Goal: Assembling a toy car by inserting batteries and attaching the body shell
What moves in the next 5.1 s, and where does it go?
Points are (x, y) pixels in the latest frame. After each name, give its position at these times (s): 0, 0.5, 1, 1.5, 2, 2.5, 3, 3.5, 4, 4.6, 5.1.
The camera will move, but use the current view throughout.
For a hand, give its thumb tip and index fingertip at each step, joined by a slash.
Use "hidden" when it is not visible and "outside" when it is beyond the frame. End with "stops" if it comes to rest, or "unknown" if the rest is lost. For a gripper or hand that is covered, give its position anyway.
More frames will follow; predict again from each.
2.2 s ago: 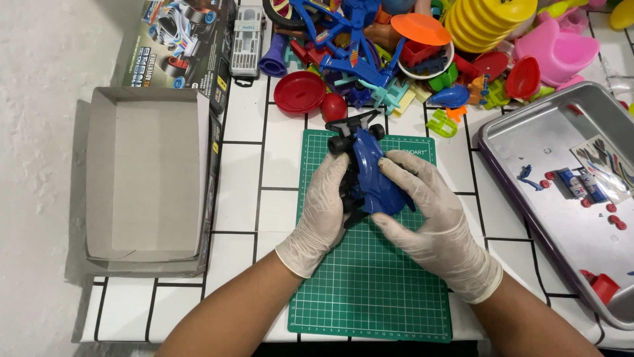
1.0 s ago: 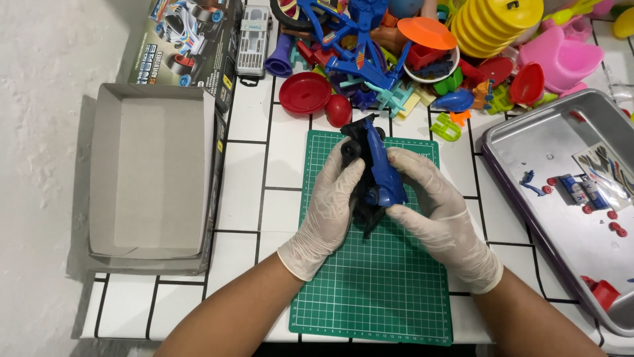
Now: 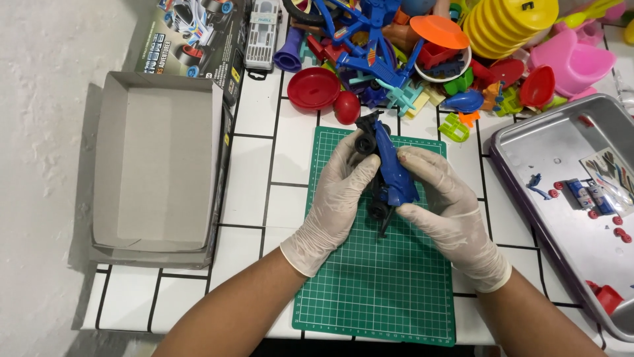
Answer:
blue toy car body shell: (392, 169) (393, 167) (391, 163) (380, 164) (373, 165) (373, 165) (373, 163) (373, 162) (372, 166) (370, 167) (373, 161)
left hand: (377, 158)/(374, 127) (381, 162)/(377, 130) (372, 155)/(382, 130) (358, 148)/(377, 141) (356, 147)/(373, 154) (379, 160)/(383, 148) (380, 164)/(381, 146) (388, 167)/(380, 146) (390, 166)/(388, 155) (390, 170)/(385, 160) (389, 162)/(384, 150)
right hand: (401, 210)/(404, 160) (401, 212)/(405, 160) (397, 203)/(403, 162) (401, 209)/(392, 162) (395, 212)/(389, 169) (391, 212)/(388, 169) (394, 210)/(388, 169) (375, 203)/(379, 177) (376, 203)/(373, 181) (380, 201)/(376, 178) (405, 208)/(422, 167)

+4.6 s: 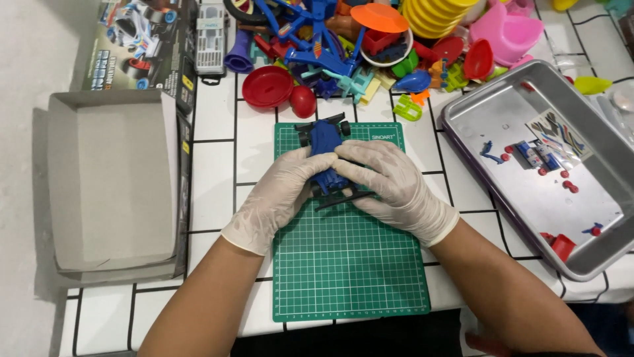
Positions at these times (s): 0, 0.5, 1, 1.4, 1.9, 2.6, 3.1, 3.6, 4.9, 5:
blue toy car body shell: (327, 154) (329, 148) (328, 146) (330, 148) (316, 139) (300, 135) (303, 137) (304, 140) (324, 154) (324, 155)
black toy car chassis with wheels: (329, 162) (328, 155) (329, 153) (331, 155) (316, 146) (302, 140) (304, 142) (305, 145) (323, 162) (323, 163)
small black body clip: hidden hidden hidden hidden hidden (348, 168) (353, 173) (332, 181) hidden hidden
left hand: (345, 154)/(343, 146) (342, 146)/(338, 137) (332, 148)/(335, 135) (335, 152)/(340, 139) (326, 135)/(318, 127) (309, 126)/(302, 123) (313, 131)/(307, 127) (315, 132)/(308, 129) (335, 146)/(319, 149) (335, 145)/(318, 149)
right hand: (340, 185)/(331, 163) (361, 188)/(369, 146) (563, 136)/(553, 135) (549, 132)/(538, 141) (407, 157)/(399, 148) (348, 172)/(349, 167) (356, 180)/(350, 166) (341, 188)/(335, 182) (349, 183)/(341, 176) (347, 186)/(342, 177)

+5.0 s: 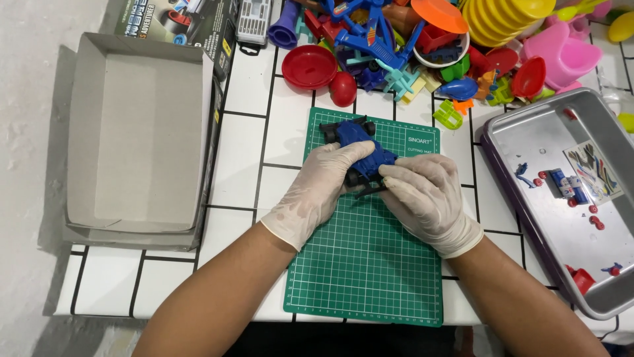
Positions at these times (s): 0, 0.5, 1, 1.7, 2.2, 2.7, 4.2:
left hand: (386, 142)/(355, 142) (385, 143)/(362, 144) (383, 139)/(368, 141) (391, 140)/(379, 143) (392, 139)/(369, 132) (390, 140)/(368, 132) (400, 152)/(385, 141)
right hand: (380, 186)/(380, 176) (374, 184)/(379, 170) (377, 176)/(386, 161) (384, 179)/(393, 166) (393, 191)/(400, 174) (391, 190)/(396, 172) (388, 205)/(392, 170)

